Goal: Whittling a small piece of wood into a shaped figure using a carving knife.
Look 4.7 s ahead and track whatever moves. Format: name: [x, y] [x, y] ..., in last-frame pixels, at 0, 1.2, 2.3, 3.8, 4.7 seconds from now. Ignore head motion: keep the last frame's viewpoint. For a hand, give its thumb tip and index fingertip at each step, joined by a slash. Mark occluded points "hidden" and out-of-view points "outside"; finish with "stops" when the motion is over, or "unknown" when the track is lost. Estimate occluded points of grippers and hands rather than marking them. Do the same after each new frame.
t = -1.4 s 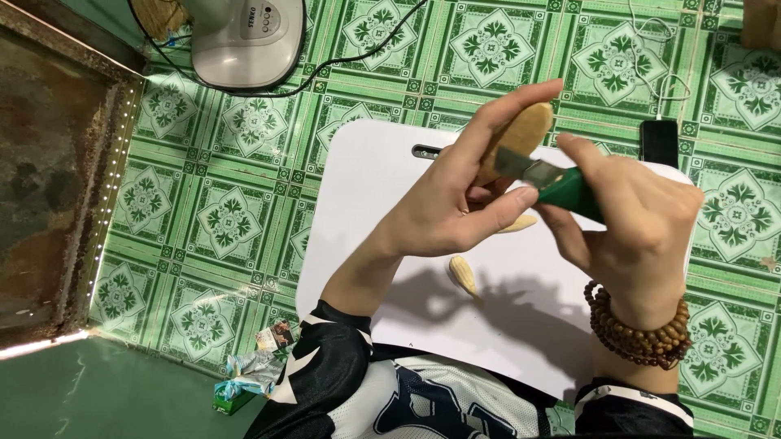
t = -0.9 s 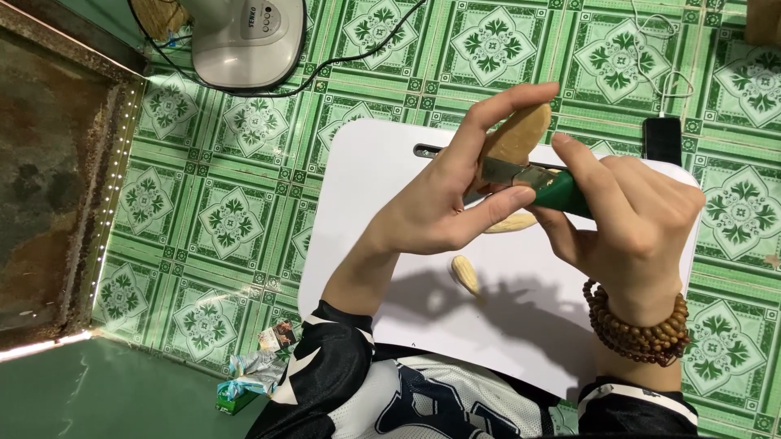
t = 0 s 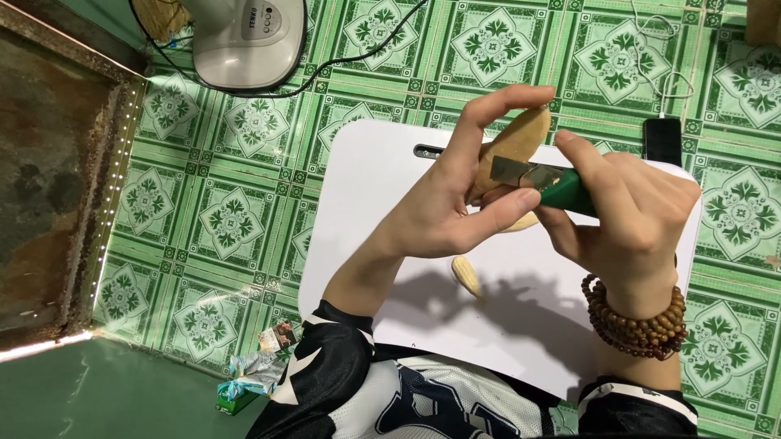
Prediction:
tapered wooden carving piece: [512, 146] [509, 152] [514, 154] [504, 168] [502, 180]
green-handled utility knife: [558, 187] [551, 195] [562, 193] [560, 201] [564, 203]
left hand: [525, 202]/[536, 91] [521, 201]/[533, 100] [531, 200]/[537, 105] [533, 207]/[532, 130] [536, 214]/[529, 148]
right hand: [530, 178]/[559, 134] [522, 187]/[552, 139] [529, 189]/[557, 139] [530, 197]/[554, 144] [540, 207]/[558, 151]

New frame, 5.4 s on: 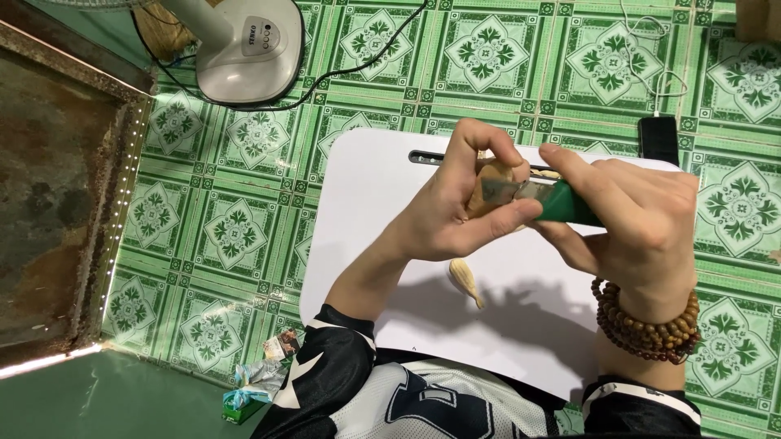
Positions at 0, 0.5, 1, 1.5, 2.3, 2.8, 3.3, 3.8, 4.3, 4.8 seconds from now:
tapered wooden carving piece: [491, 187] [487, 189] [475, 162] [476, 150] [541, 190] [534, 200] [526, 184] [517, 173] [529, 153] [528, 147]
green-handled utility knife: [554, 199] [560, 189] [627, 184] [568, 198] [665, 182] [663, 192] [678, 184] [575, 192] [560, 194] [561, 189]
left hand: [528, 213]/[509, 161] [532, 203]/[515, 155] [492, 180]/[495, 113] [485, 164]/[473, 113] [525, 201]/[552, 159] [534, 227]/[561, 189] [522, 193]/[561, 170] [527, 189]/[569, 146] [528, 192]/[561, 128] [529, 186]/[553, 128]
right hand: [528, 203]/[546, 151] [529, 184]/[557, 138] [568, 183]/[579, 167] [519, 202]/[526, 192] [592, 175]/[593, 167] [587, 187]/[592, 171] [608, 203]/[603, 167] [540, 206]/[568, 160] [541, 203]/[558, 165] [539, 191]/[566, 157]

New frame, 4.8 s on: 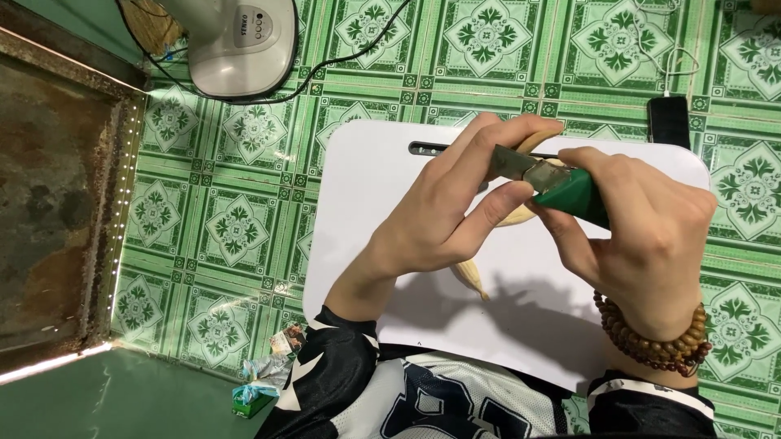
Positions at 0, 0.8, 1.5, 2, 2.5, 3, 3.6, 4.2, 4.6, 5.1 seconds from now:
tapered wooden carving piece: [522, 146] [498, 161] [486, 163] [490, 163] [507, 156] [525, 141] [501, 156] [529, 159] [538, 173] [509, 159]
green-handled utility knife: [560, 187] [568, 178] [553, 189] [553, 190] [564, 195] [565, 179] [563, 172] [664, 163] [676, 161] [604, 184]
left hand: [525, 186]/[548, 125] [532, 177]/[535, 136] [535, 188]/[520, 164] [527, 184]/[507, 169] [538, 202]/[529, 141] [533, 178]/[539, 123] [530, 170]/[524, 126] [532, 178]/[553, 114] [546, 196]/[562, 146] [510, 181]/[544, 132]
right hand: [537, 188]/[564, 152] [542, 167]/[581, 137] [564, 203]/[520, 192] [567, 189]/[529, 223] [566, 224]/[532, 198] [532, 187]/[560, 149] [539, 162]/[570, 137] [579, 177]/[590, 145] [588, 172]/[597, 150] [555, 208]/[576, 142]

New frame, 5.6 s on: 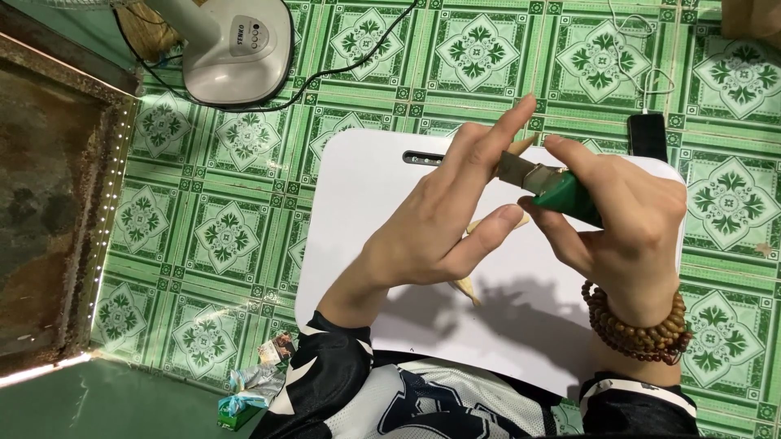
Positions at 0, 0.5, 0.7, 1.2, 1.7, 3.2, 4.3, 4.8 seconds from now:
tapered wooden carving piece: [512, 151] [514, 157] [516, 152] [507, 158] [525, 188] [519, 184] [521, 175] [501, 184]
green-handled utility knife: [556, 190] [551, 192] [555, 187] [642, 192] [658, 193] [708, 201] [630, 201] [558, 197]
left hand: [511, 211]/[521, 105] [518, 191]/[529, 132] [521, 186]/[533, 133] [517, 176]/[520, 110] [533, 213]/[540, 166] [520, 213]/[521, 159] [515, 196]/[548, 151] [523, 203]/[545, 151]
right hand: [528, 195]/[551, 145] [527, 181]/[559, 133] [528, 177]/[566, 132] [570, 168]/[600, 138] [580, 191]/[588, 165] [615, 190]/[625, 171] [551, 195]/[586, 157] [526, 198]/[554, 162]

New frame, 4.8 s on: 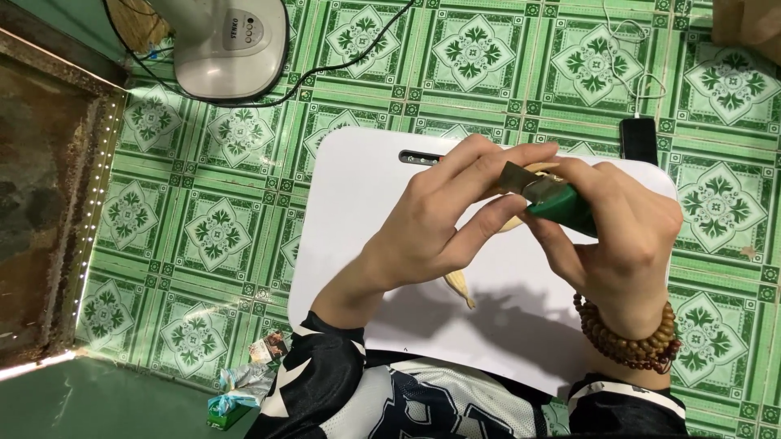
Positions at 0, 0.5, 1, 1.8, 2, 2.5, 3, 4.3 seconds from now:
tapered wooden carving piece: [500, 187] [494, 188] [492, 172] [530, 177] [529, 179] [499, 189] [502, 178] [495, 190]
green-handled utility knife: [556, 200] [558, 196] [616, 187] [555, 211] [551, 211] [556, 198] [584, 200] [569, 198]
left hand: [521, 206]/[546, 154] [524, 194]/[537, 160] [516, 186]/[523, 152] [514, 221]/[547, 152] [526, 210]/[547, 161] [522, 195]/[537, 159] [510, 190]/[530, 151] [520, 201]/[522, 166]
right hand: [524, 201]/[553, 165] [529, 187]/[562, 155] [566, 183]/[608, 139] [526, 212]/[556, 168] [525, 205]/[557, 165] [530, 189]/[565, 149] [545, 204]/[590, 145] [544, 184]/[584, 144]

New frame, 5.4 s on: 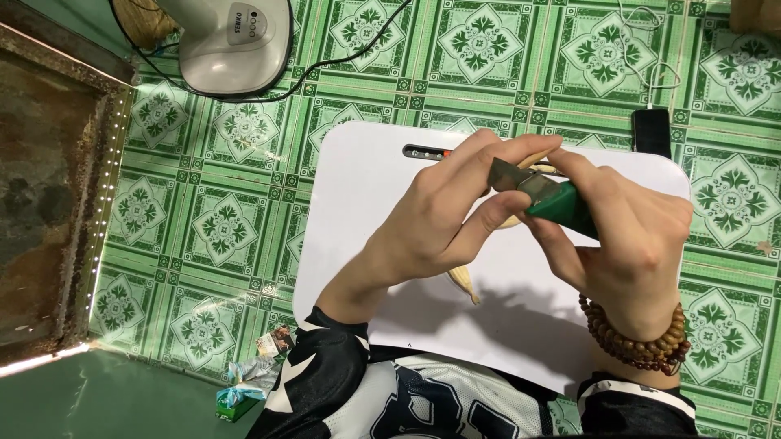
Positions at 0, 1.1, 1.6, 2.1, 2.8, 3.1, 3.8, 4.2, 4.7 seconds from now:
tapered wooden carving piece: [522, 165] [505, 179] [508, 175] [489, 188] [489, 187] [485, 182] [511, 162] [518, 166] [487, 193]
green-handled utility knife: [553, 199] [601, 184] [616, 192] [561, 199] [551, 198] [584, 184] [550, 200] [550, 197] [554, 194]
left hand: [528, 202]/[548, 141] [527, 198]/[534, 170] [511, 186]/[533, 158] [522, 220]/[538, 151] [525, 209]/[538, 151] [522, 195]/[523, 161] [501, 199]/[539, 141] [523, 206]/[545, 138] [525, 200]/[540, 154]
right hand: [524, 200]/[552, 152] [565, 173]/[619, 125] [570, 190]/[617, 141] [530, 201]/[562, 149] [523, 200]/[548, 152] [558, 171]/[596, 128] [525, 201]/[552, 150] [523, 196]/[555, 151] [528, 187]/[564, 141]

